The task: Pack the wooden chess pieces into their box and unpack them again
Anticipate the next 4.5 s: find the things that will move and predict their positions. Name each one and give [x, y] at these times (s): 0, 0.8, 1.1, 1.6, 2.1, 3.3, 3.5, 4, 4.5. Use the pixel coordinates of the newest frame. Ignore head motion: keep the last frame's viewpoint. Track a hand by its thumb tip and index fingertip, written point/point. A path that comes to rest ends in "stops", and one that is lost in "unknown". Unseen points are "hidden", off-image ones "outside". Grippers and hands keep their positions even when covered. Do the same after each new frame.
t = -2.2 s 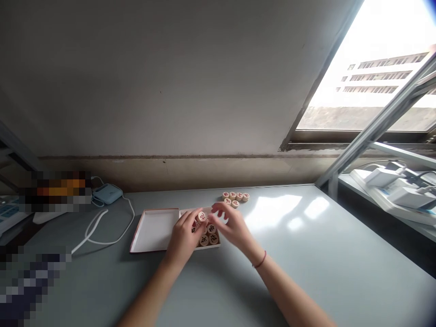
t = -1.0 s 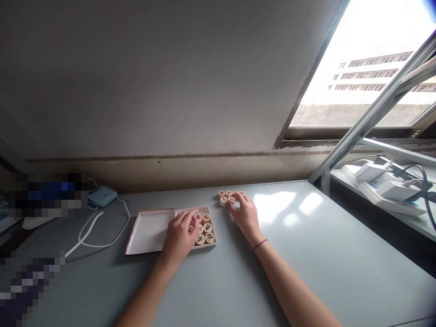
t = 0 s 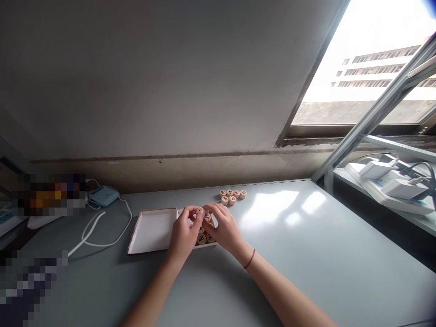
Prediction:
round wooden chess piece, red character: [208, 216] [240, 202] [240, 202] hidden hidden hidden hidden hidden hidden
round wooden chess piece, red character: [201, 213] [201, 217] [217, 206] [242, 199] stops
round wooden chess piece, red character: [207, 217] [207, 217] [207, 217] [207, 217] [207, 217] [231, 202] [248, 202] stops
round wooden chess piece, red character: hidden hidden hidden hidden hidden [199, 211] [196, 211] [208, 216] [248, 199]
left hand: [201, 211]/[200, 212] [203, 219]/[203, 212] [206, 221]/[204, 210] [199, 218]/[199, 210] [197, 217]/[199, 215] [200, 209]/[200, 206] [197, 210]/[196, 203] [208, 221]/[213, 209] [207, 222]/[213, 216]
right hand: [205, 217]/[201, 211] [211, 212]/[211, 211] [216, 207]/[216, 205] [242, 204]/[240, 201] [238, 201]/[237, 196] [232, 204]/[231, 198] [248, 201]/[249, 198] [210, 219]/[209, 215] [248, 201]/[248, 199]

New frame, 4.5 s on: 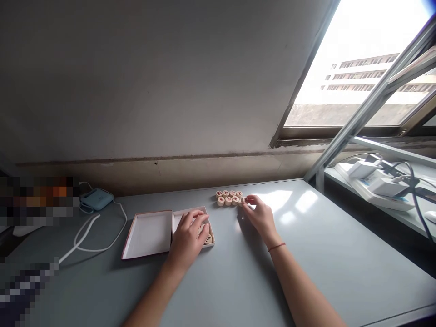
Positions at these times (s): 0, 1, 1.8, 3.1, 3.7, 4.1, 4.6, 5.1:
round wooden chess piece, black character: hidden hidden [179, 233] [222, 212] stops
round wooden chess piece, black character: hidden hidden hidden [176, 222] hidden hidden hidden [200, 226]
left hand: [204, 224]/[209, 218] [179, 227]/[180, 235] [179, 232]/[185, 229] [178, 225]/[179, 222] [196, 217]/[197, 220] [176, 218]/[182, 217] [180, 223]/[182, 222] [201, 229]/[204, 227]
right hand: [244, 201]/[244, 200] [204, 220]/[204, 228] [207, 223]/[202, 221] [225, 214]/[223, 213] [220, 216]/[216, 216] [219, 214]/[214, 215] [215, 217]/[211, 219] [206, 225]/[204, 223]

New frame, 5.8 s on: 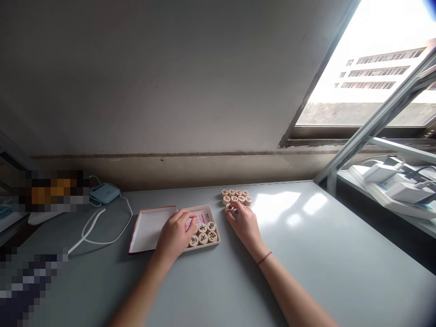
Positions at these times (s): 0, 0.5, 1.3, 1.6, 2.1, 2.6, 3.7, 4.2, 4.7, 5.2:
round wooden chess piece, black character: hidden hidden [211, 225] [236, 206] [236, 208] [236, 210] hidden hidden hidden hidden
round wooden chess piece, black character: hidden hidden [203, 221] [193, 211] [203, 220] [240, 207] [237, 205] stops
round wooden chess piece, black character: [202, 228] [202, 228] [202, 228] [202, 228] hidden hidden hidden [212, 223] [244, 205] [244, 208]
left hand: [192, 218]/[196, 219] [191, 219]/[193, 220] [205, 219]/[206, 218] [196, 214]/[194, 208] [206, 224]/[206, 214] [206, 227]/[208, 211] [201, 225]/[201, 229] [205, 222]/[206, 220] [202, 221]/[206, 216] [209, 228]/[210, 217]
right hand: [231, 211]/[229, 209] [225, 211]/[224, 206] [207, 226]/[204, 219] [233, 208]/[232, 204] [222, 214]/[222, 213] [239, 210]/[239, 208] [212, 220]/[211, 220] [212, 226]/[208, 219] [244, 211]/[239, 202] [236, 209]/[240, 211]

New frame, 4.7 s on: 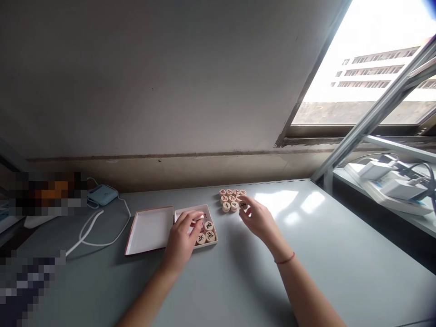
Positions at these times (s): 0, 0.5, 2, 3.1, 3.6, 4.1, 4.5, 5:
round wooden chess piece, black character: [200, 217] [204, 223] [240, 205] stops
round wooden chess piece, black character: [208, 226] [208, 226] [208, 226] [245, 202] [249, 210] [248, 209] [248, 209] hidden
round wooden chess piece, black character: hidden hidden hidden [200, 213] [197, 215] [209, 223] [253, 204] [250, 206]
left hand: [200, 221]/[203, 217] [207, 228]/[207, 217] [201, 223]/[205, 224] [200, 216]/[198, 212] [203, 220]/[198, 209] [208, 229]/[212, 217] [206, 228]/[210, 222] [203, 227]/[207, 224]
right hand: [241, 210]/[236, 202] [234, 209]/[238, 211] [236, 208]/[235, 206] [243, 205]/[240, 195] [251, 211]/[250, 211] [208, 228]/[207, 224] [253, 206]/[253, 203] [252, 210]/[251, 207]

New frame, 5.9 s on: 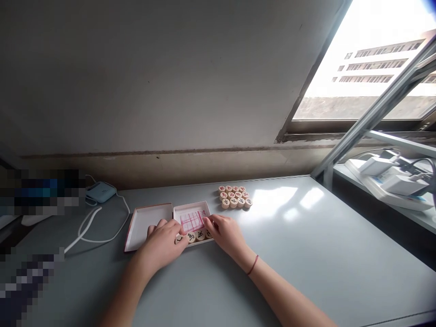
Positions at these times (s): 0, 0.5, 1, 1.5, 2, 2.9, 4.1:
round wooden chess piece, black character: [179, 238] [203, 228] [227, 213] hidden hidden hidden hidden
round wooden chess piece, black character: hidden [196, 220] [189, 214] [208, 221] [227, 212] stops
round wooden chess piece, black character: [190, 237] [190, 237] [190, 237] hidden hidden hidden [204, 227]
left hand: [183, 236]/[184, 242] [197, 220]/[196, 215] [195, 216]/[193, 209] [207, 229]/[209, 216] [198, 228]/[204, 217] [196, 228]/[200, 223] [201, 233]/[195, 231]
right hand: [206, 218]/[213, 232] [201, 229]/[201, 220] [228, 216]/[234, 218] [211, 223]/[214, 225] [230, 216]/[230, 216] [230, 215]/[232, 218] [204, 234]/[200, 224]

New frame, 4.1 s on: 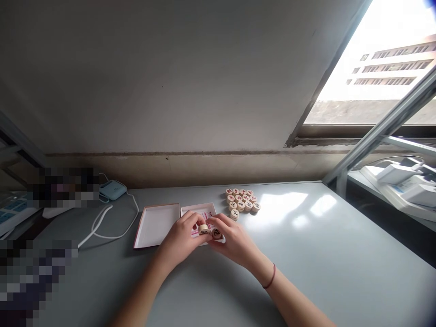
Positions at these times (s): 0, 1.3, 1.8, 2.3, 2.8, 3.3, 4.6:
round wooden chess piece, black character: [212, 228] [246, 216] hidden hidden hidden hidden hidden
round wooden chess piece, black character: [203, 229] [219, 230] [248, 216] [245, 214] stops
round wooden chess piece, black character: [208, 234] [208, 234] [208, 234] [208, 234] [208, 234] [208, 234] [252, 221]
left hand: [209, 234]/[203, 231] [221, 236]/[223, 229] [211, 230]/[214, 228] [210, 229]/[213, 229] [210, 230]/[213, 231] [213, 238]/[213, 236] [206, 221]/[206, 209]
right hand: [212, 235]/[207, 225] [224, 229]/[226, 235] [249, 219]/[246, 218] [248, 220]/[250, 215] [249, 219]/[247, 216] [227, 241]/[220, 221] [257, 219]/[255, 215]

